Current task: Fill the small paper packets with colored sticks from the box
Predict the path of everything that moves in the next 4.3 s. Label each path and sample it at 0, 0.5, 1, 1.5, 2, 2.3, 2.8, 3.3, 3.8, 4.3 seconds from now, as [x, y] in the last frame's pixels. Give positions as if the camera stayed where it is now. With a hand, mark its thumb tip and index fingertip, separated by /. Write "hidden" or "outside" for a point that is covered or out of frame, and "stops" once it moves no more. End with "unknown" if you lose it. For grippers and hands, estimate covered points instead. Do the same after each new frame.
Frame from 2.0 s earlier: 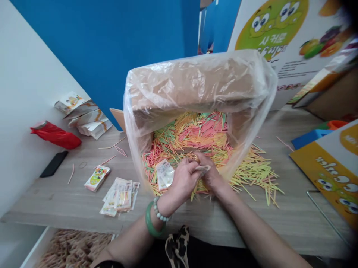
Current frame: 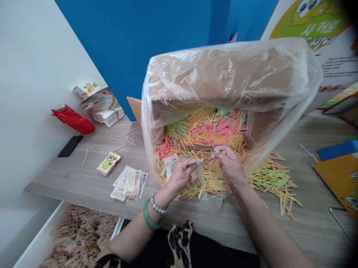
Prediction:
small printed packet: [196, 169] [198, 176] [198, 177] [196, 177] [197, 177] [197, 177] [200, 181] [200, 183] [200, 180] hidden
bunch of colored sticks: [219, 154] [206, 155] [201, 158] [199, 159] [199, 159] [201, 160] [201, 163] [203, 167] [200, 168] [198, 162]
left hand: [198, 166]/[194, 172] [203, 168]/[191, 176] [204, 169]/[193, 176] [201, 169]/[194, 174] [204, 169]/[192, 177] [205, 168]/[192, 177] [207, 173]/[194, 180] [206, 176]/[196, 180] [205, 173]/[198, 179] [197, 164]/[197, 173]
right hand: [216, 152]/[216, 152] [211, 141]/[210, 142] [208, 145]/[207, 147] [204, 150]/[204, 151] [207, 146]/[205, 147] [209, 146]/[208, 148] [210, 148]/[208, 149] [211, 154]/[209, 157] [204, 156]/[202, 159] [200, 153]/[200, 158]

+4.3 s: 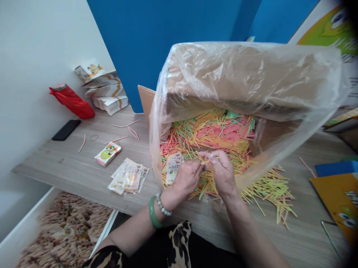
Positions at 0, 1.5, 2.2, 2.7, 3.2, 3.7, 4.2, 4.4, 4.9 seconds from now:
small printed packet: hidden [178, 192] [135, 176] [136, 179] stops
small printed packet: hidden hidden [173, 170] [174, 167] [184, 172] [186, 173] [180, 173] [179, 173] [212, 220]
left hand: [203, 165]/[202, 174] [179, 184]/[184, 187] [135, 169]/[135, 168] [139, 171]/[140, 165] [187, 167]/[185, 170] [189, 171]/[186, 174] [182, 170]/[180, 174] [181, 171]/[180, 173] [209, 215]/[210, 224]
right hand: [209, 154]/[207, 159] [183, 188]/[188, 189] [179, 170]/[183, 165] [182, 167]/[179, 170] [208, 169]/[204, 167] [219, 166]/[214, 163] [220, 164]/[213, 160] [220, 163]/[213, 163] [216, 178]/[210, 175]

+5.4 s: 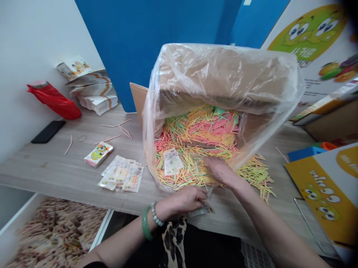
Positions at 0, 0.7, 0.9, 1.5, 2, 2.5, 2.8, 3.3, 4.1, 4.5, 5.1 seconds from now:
small printed packet: [201, 209] [190, 182] [183, 177] [186, 159] [175, 146] [167, 152] [182, 150] [184, 150] [179, 160] [195, 167] [190, 161]
bunch of colored sticks: hidden hidden hidden [191, 152] [191, 160] [194, 151] [191, 152] [191, 155] [198, 152] [196, 151] [194, 148]
left hand: [203, 206]/[202, 211] [188, 184]/[191, 185] [183, 177]/[185, 176] [184, 158]/[185, 161] [180, 145]/[177, 146] [170, 149]/[168, 150] [182, 150]/[182, 153] [185, 150]/[186, 149] [182, 156]/[181, 158] [195, 166]/[193, 168] [188, 162]/[186, 167]
right hand: [208, 166]/[204, 165] [188, 158]/[187, 158] [191, 160]/[190, 158] [187, 156]/[184, 156] [194, 162]/[194, 163] [190, 157]/[189, 158] [184, 153]/[183, 153] [186, 155]/[184, 153] [196, 144]/[198, 145] [195, 141]/[198, 144] [190, 145]/[192, 148]

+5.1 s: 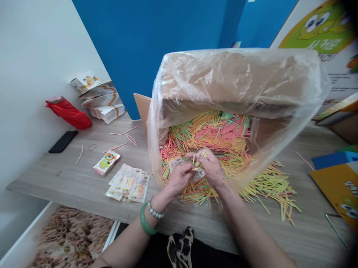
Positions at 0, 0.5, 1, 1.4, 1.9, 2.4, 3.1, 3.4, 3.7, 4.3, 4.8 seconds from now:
small printed packet: [197, 172] [193, 170] [192, 166] [184, 168] [188, 170] [189, 169] [182, 170] [182, 167] [183, 176] [140, 181] [137, 183]
small printed packet: [176, 164] hidden hidden hidden hidden hidden hidden hidden hidden [178, 171] [182, 168]
bunch of colored sticks: [201, 158] [202, 159] [204, 157] [195, 160] [204, 160] [193, 159] [186, 161] hidden hidden hidden hidden
left hand: [195, 172]/[193, 177] [190, 169]/[195, 171] [191, 166]/[193, 168] [187, 163]/[187, 162] [189, 166]/[184, 174] [194, 168]/[189, 175] [188, 164]/[189, 171] [182, 162]/[188, 162] [185, 172]/[188, 173] [145, 177]/[147, 178] [147, 174]/[147, 168]
right hand: [196, 154]/[199, 157] [200, 152]/[204, 151] [197, 154]/[201, 152] [189, 163]/[187, 163] [202, 151]/[204, 150] [198, 147]/[199, 149] [183, 161]/[181, 161] [188, 166]/[189, 165] [186, 175]/[189, 179] [179, 176]/[179, 174] [193, 168]/[190, 172]

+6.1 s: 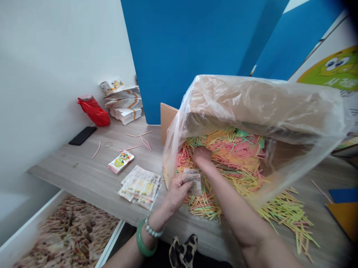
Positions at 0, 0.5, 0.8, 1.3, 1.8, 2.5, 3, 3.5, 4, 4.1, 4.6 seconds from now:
small printed packet: [192, 181] [192, 177] [213, 177] [203, 177] [221, 182] [218, 180] [221, 193] [224, 210] [198, 197] [200, 197] [208, 193]
bunch of colored sticks: hidden [213, 161] hidden hidden hidden [217, 170] [222, 179] [228, 190] [220, 181] [217, 181] [221, 181]
left hand: [195, 182]/[199, 175] [195, 175]/[198, 169] [212, 174]/[217, 166] [203, 166]/[206, 171] [225, 183]/[229, 184] [221, 183]/[222, 181] [213, 191]/[219, 192] [223, 204]/[229, 209] [201, 192]/[200, 186] [202, 192]/[201, 187] [215, 192]/[212, 190]
right hand: [196, 155]/[196, 153] [209, 169]/[206, 170] [207, 174]/[203, 172] [210, 174]/[208, 175] [209, 178]/[208, 174] [219, 176]/[215, 179] [226, 188]/[221, 189] [220, 191]/[218, 192] [215, 181]/[215, 181] [212, 182]/[213, 180] [218, 180]/[218, 180]

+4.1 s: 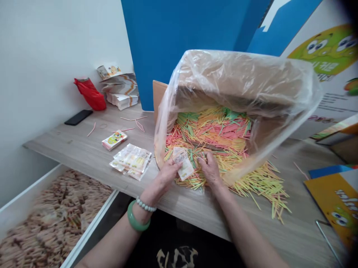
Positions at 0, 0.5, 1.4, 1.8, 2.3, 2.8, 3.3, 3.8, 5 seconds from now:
small printed packet: [185, 167] [192, 162] [191, 159] [194, 165] [197, 169] [195, 172] [194, 171] [194, 169] [204, 158]
bunch of colored sticks: [203, 157] [206, 155] [204, 159] [214, 153] [214, 146] [216, 146] [213, 154] [204, 153] [208, 145]
left hand: [186, 162]/[187, 160] [197, 160]/[196, 161] [196, 157]/[193, 160] [198, 161]/[191, 166] [205, 164]/[194, 170] [203, 167]/[191, 173] [200, 161]/[197, 169] [198, 160]/[197, 169] [204, 150]/[199, 156]
right hand: [198, 158]/[199, 157] [203, 155]/[203, 155] [201, 159]/[200, 159] [212, 150]/[212, 152] [214, 138]/[214, 143] [215, 138]/[214, 142] [212, 148]/[212, 151] [202, 148]/[204, 152] [212, 140]/[203, 141]

